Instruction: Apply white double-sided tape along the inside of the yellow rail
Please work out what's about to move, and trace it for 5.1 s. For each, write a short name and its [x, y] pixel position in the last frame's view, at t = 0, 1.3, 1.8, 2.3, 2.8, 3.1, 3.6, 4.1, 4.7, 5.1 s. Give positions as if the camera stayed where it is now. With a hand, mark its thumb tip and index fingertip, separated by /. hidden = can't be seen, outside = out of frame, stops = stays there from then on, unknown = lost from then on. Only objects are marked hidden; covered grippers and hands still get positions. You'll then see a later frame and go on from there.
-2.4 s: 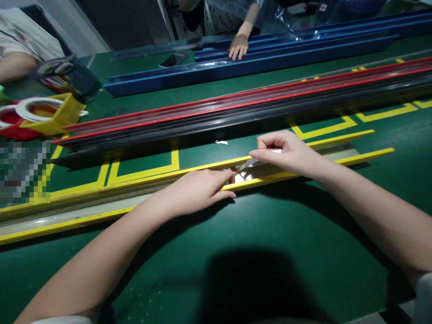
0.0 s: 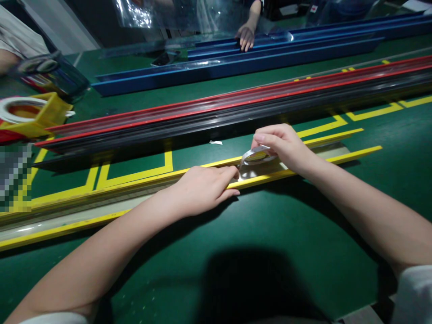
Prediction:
white double-sided tape roll: [259, 155] [254, 153] [256, 152] [259, 151] [256, 152] [258, 151] [268, 147] [290, 142] [299, 147] [300, 147]
long yellow rail: [187, 190] [182, 192] [182, 191] [188, 189] [186, 189] [182, 190] [180, 190] [176, 190] [185, 186] [186, 187]
left hand: [241, 192]/[238, 179] [244, 190]/[238, 181] [245, 189]/[242, 178] [246, 191]/[245, 177] [246, 190]/[247, 178] [245, 191]/[248, 177] [246, 190]/[248, 178] [246, 191]/[249, 177] [245, 189]/[247, 178] [260, 189]/[252, 176]
right hand: [252, 137]/[256, 154] [248, 151]/[242, 153] [249, 146]/[250, 152] [247, 149]/[251, 153] [245, 154]/[247, 152] [250, 145]/[250, 151] [260, 134]/[267, 145] [279, 131]/[288, 140] [294, 135]/[303, 145] [292, 135]/[301, 145]

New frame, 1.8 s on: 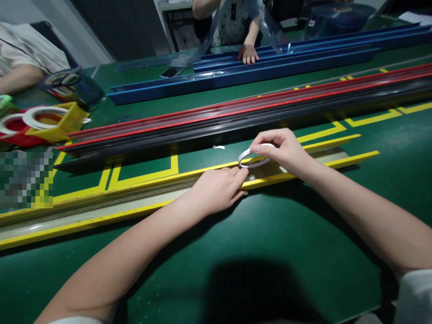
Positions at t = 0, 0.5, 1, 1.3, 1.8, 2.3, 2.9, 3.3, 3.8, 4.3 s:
white double-sided tape roll: [257, 156] [259, 155] [257, 156] [258, 155] [267, 152] [288, 146] [297, 151] stops
left hand: [247, 192]/[244, 180] [248, 193]/[246, 180] [247, 192]/[249, 180] [246, 193]/[249, 180] [247, 193]/[249, 181] [247, 193]/[250, 180] [247, 191]/[248, 181] [260, 191]/[253, 179] stops
right hand: [250, 150]/[251, 155] [248, 153]/[251, 157] [246, 158]/[248, 156] [250, 149]/[251, 155] [260, 139]/[266, 149] [278, 136]/[286, 145] [292, 140]/[301, 150] [290, 140]/[299, 149] [289, 141]/[295, 150] [286, 143]/[294, 152]

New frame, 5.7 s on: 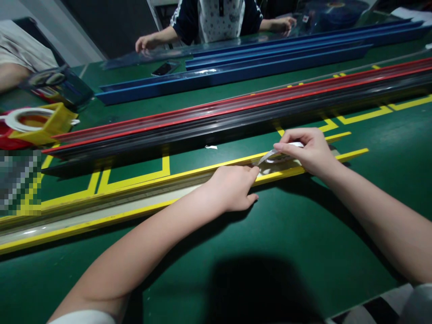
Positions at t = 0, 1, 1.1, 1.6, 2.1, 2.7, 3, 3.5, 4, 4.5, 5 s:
white double-sided tape roll: [283, 152] [283, 152] [282, 153] [281, 154] [281, 155] [285, 153] [286, 153] [270, 160] [265, 159] stops
long yellow rail: [180, 190] [180, 190] [180, 190] [180, 191] [180, 191] [180, 191] [180, 191] [173, 193] [147, 197] [158, 190] [157, 193]
left hand: [260, 195]/[255, 179] [267, 185]/[262, 163] [267, 184]/[262, 161] [266, 185]/[263, 162] [266, 185]/[263, 164] [266, 186]/[264, 168] [267, 184]/[267, 179] [248, 190]/[246, 186] [221, 192]/[226, 178] [229, 188]/[221, 181] [231, 188]/[223, 181]
right hand: [272, 147]/[281, 153] [269, 149]/[276, 154] [269, 149]/[276, 154] [268, 153]/[273, 157] [267, 154]/[271, 159] [274, 146]/[289, 157] [276, 146]/[289, 156] [258, 157]/[271, 165] [251, 157]/[263, 163] stops

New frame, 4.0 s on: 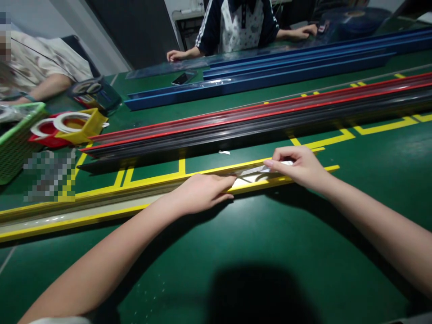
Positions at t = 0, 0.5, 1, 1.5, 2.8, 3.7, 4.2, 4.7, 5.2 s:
long yellow rail: [167, 195] [176, 190] stops
left hand: [233, 196]/[238, 183] [241, 192]/[233, 185] [243, 193]/[235, 185] [245, 191]/[240, 184] [249, 193]/[244, 183] [254, 190]/[249, 182] [259, 191]/[249, 182] [258, 192]/[251, 183] [256, 192]/[255, 183]
right hand: [265, 164]/[276, 171] [264, 165]/[274, 173] [264, 165]/[273, 172] [264, 166]/[273, 172] [263, 164]/[265, 170] [264, 161]/[265, 165] stops

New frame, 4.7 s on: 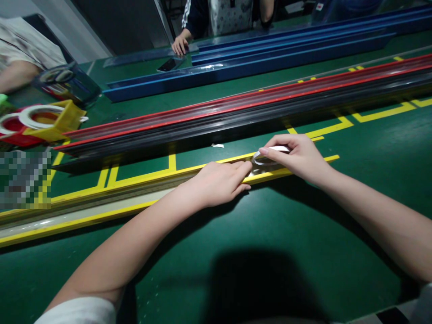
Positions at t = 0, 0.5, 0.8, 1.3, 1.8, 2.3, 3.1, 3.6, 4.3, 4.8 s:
white double-sided tape roll: [271, 155] [270, 156] [270, 157] [273, 154] [285, 148] [287, 148] [282, 150] [286, 146] [296, 142] [294, 143]
left hand: [254, 187]/[247, 177] [253, 187]/[251, 177] [252, 187]/[251, 176] [252, 187]/[252, 174] [253, 185]/[251, 177] [259, 185]/[253, 174] [260, 185]/[256, 175] [259, 186]/[258, 177] [258, 184]/[261, 173] [261, 183]/[257, 178]
right hand: [260, 153]/[262, 157] [260, 154]/[261, 158] [260, 155]/[260, 156] [265, 148]/[265, 155] [274, 147]/[279, 150] [273, 147]/[281, 152] [273, 153]/[272, 153] [276, 146]/[279, 149] [282, 139]/[297, 142] [280, 139]/[296, 146]

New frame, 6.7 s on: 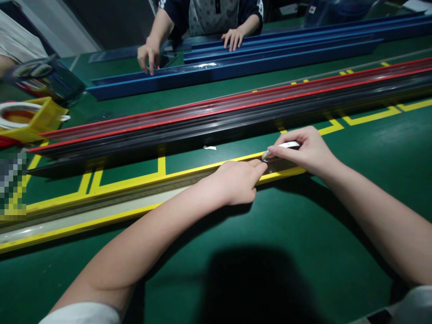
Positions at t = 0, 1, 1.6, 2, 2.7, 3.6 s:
white double-sided tape roll: [282, 150] [290, 147] [296, 144] [302, 141] [307, 142] [301, 146]
long yellow rail: [153, 195] [158, 192] [159, 193] [159, 193] [166, 193] [167, 192]
left hand: [255, 185]/[264, 175] [260, 181]/[265, 174] [261, 183]/[266, 175] [261, 184]/[266, 175] [272, 183]/[271, 174] [275, 186]/[275, 169]
right hand: [267, 151]/[270, 157] [277, 147]/[280, 153] [281, 145]/[284, 151] [288, 141]/[293, 147] [291, 145]/[296, 149] [288, 149]/[291, 152]

